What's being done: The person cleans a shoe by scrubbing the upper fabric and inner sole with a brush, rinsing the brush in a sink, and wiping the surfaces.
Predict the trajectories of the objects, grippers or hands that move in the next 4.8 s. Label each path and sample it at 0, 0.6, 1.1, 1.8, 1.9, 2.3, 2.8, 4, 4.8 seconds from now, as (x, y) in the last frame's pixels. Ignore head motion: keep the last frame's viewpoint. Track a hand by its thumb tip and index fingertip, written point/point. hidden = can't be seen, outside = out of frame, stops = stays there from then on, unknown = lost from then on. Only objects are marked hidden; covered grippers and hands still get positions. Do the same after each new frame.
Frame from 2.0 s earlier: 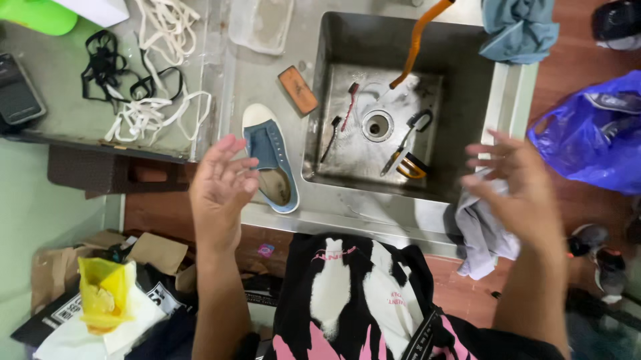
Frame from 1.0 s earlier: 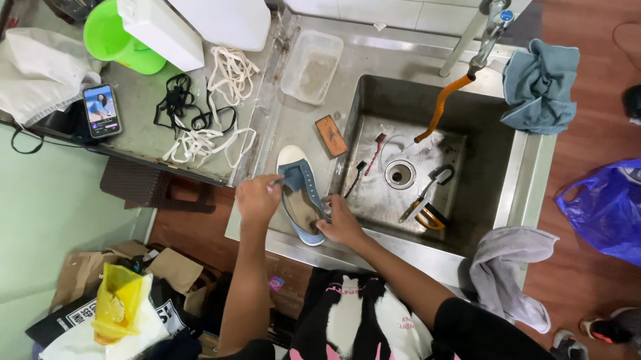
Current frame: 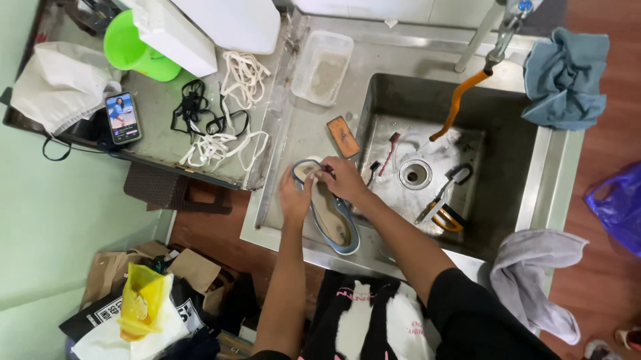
blue canvas sneaker: (329, 207) (340, 212) (338, 211) (338, 215) (337, 214) (340, 215) (363, 210) (311, 238) hidden
white long-handled scrub brush: (443, 194) (443, 194) (443, 194) (443, 194) (443, 194) (443, 194) (443, 194) (445, 185) (416, 168)
left hand: (312, 176)/(296, 166) (323, 187)/(301, 179) (311, 176)/(310, 179) (317, 175)/(313, 173) (316, 178)/(310, 175) (331, 200)/(299, 191) (319, 195)/(345, 189) (267, 250)/(283, 245) unknown
right hand: (319, 173)/(321, 166) (327, 175)/(331, 165) (326, 172)/(327, 169) (335, 190)/(344, 169) (337, 220)/(353, 183) (365, 222)/(354, 202) (392, 206)/(390, 187) (429, 192)/(441, 197) (425, 179)/(421, 179)

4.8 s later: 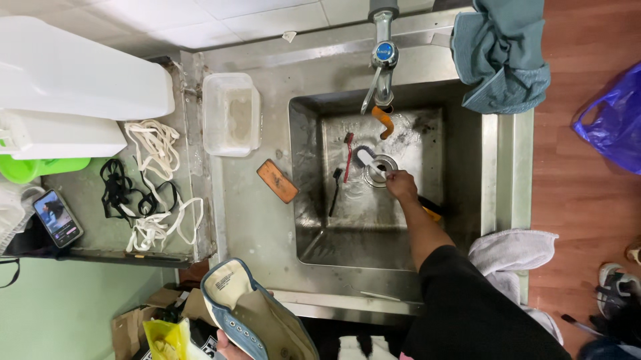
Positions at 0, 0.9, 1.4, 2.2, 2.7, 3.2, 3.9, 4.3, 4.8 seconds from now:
blue canvas sneaker: hidden (234, 307) (222, 240) (210, 247) (282, 220) (273, 220) (271, 223) (276, 218) (278, 221)
white long-handled scrub brush: (377, 167) (381, 171) (245, 165) (234, 132) (274, 205) (282, 285) (281, 268) (276, 246) (272, 240)
right hand: (391, 173)/(387, 173) (387, 183)/(387, 181) (263, 196)/(260, 165) (239, 163)/(242, 141) (290, 236)/(286, 202) (304, 314)/(295, 289) (289, 303)/(288, 275) (284, 279)/(283, 254) (288, 279)/(284, 254)

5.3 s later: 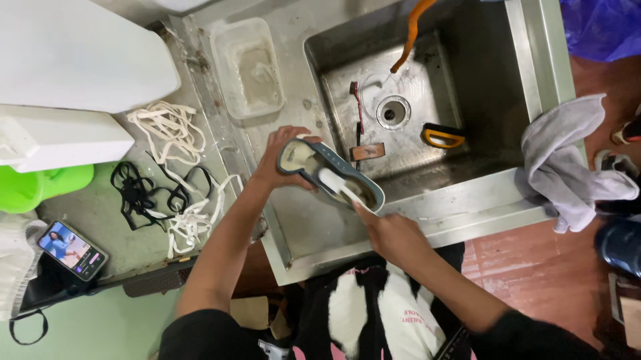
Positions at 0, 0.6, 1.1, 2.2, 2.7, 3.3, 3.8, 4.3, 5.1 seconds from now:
white long-handled scrub brush: (348, 192) (330, 178) (326, 171) (370, 200) (372, 199) (345, 186) (335, 181) (333, 185) (363, 182)
right hand: (366, 225)/(349, 204) (356, 205)/(342, 189) (353, 195)/(342, 183) (389, 208)/(383, 200) (398, 225)/(381, 209) (375, 215)/(353, 195) (369, 218)/(348, 196) (365, 226)/(343, 202) (394, 209)/(370, 198)

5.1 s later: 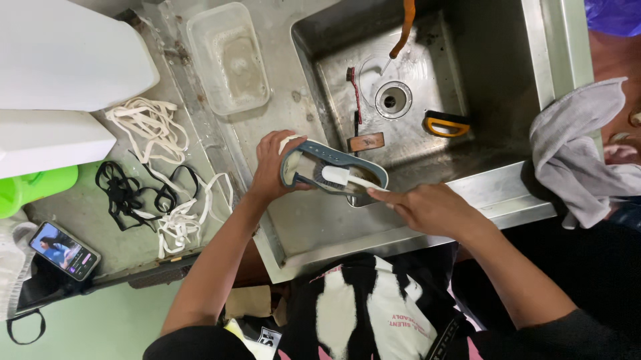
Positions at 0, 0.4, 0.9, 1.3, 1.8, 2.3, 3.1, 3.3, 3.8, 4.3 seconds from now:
white long-handled scrub brush: (359, 181) (339, 176) (362, 186) (351, 180) (356, 185) (378, 190) (344, 172) (391, 186) (426, 156) (397, 159)
left hand: (317, 191)/(306, 136) (313, 188)/(307, 134) (312, 190)/(308, 136) (312, 189)/(309, 136) (312, 188)/(308, 135) (313, 188)/(307, 136) (312, 189)/(307, 136) (320, 191)/(303, 138) (344, 227)/(305, 196) (307, 189)/(290, 168)
right hand: (392, 211)/(367, 198) (371, 207)/(350, 191) (390, 208)/(375, 194) (376, 199)/(366, 188) (384, 199)/(373, 189) (402, 198)/(394, 189) (374, 185)/(368, 176) (426, 204)/(424, 190) (449, 194)/(445, 202) (398, 199)/(414, 209)

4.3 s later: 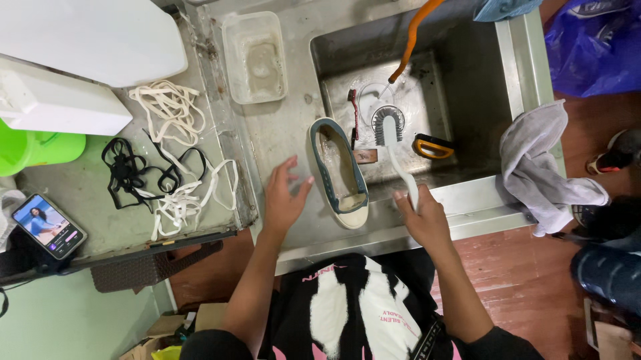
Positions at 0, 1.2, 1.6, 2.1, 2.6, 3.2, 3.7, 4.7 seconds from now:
blue canvas sneaker: (339, 172) (335, 178) (333, 181) (334, 181) (333, 179) (333, 183) (333, 182) (337, 197)
white long-handled scrub brush: (396, 158) (377, 134) (394, 111) (399, 101) (391, 105) (392, 116) (430, 101) (345, 93)
left hand: (311, 180)/(297, 159) (304, 148)/(303, 128) (299, 152)/(298, 131) (302, 153)/(301, 129) (301, 152)/(301, 128) (300, 154)/(302, 129) (301, 153)/(301, 130) (311, 187)/(286, 167)
right hand: (395, 193)/(408, 205) (398, 151)/(391, 158) (404, 119)/(395, 128) (402, 119)/(403, 117) (398, 117)/(396, 122) (407, 122)/(406, 127) (451, 123)/(457, 140) (366, 121)/(365, 102)

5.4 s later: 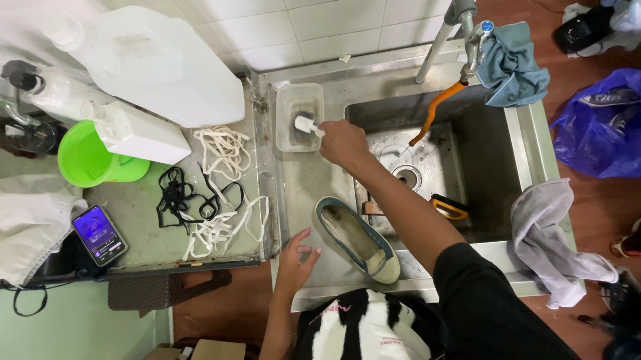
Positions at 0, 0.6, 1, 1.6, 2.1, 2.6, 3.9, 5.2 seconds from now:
white long-handled scrub brush: (316, 130) (331, 138) (359, 232) (346, 228) (349, 235) (369, 251) (347, 233) (365, 244)
left hand: (319, 249)/(310, 228) (324, 235)/(315, 216) (311, 205)/(315, 194) (318, 203)/(326, 193) stops
right hand: (328, 144)/(319, 131) (353, 156)/(347, 140) (399, 290)/(381, 260) (368, 278)/(352, 248) (370, 289)/(355, 259) (390, 294)/(376, 267) (369, 258)/(358, 242) (390, 264)/(389, 262)

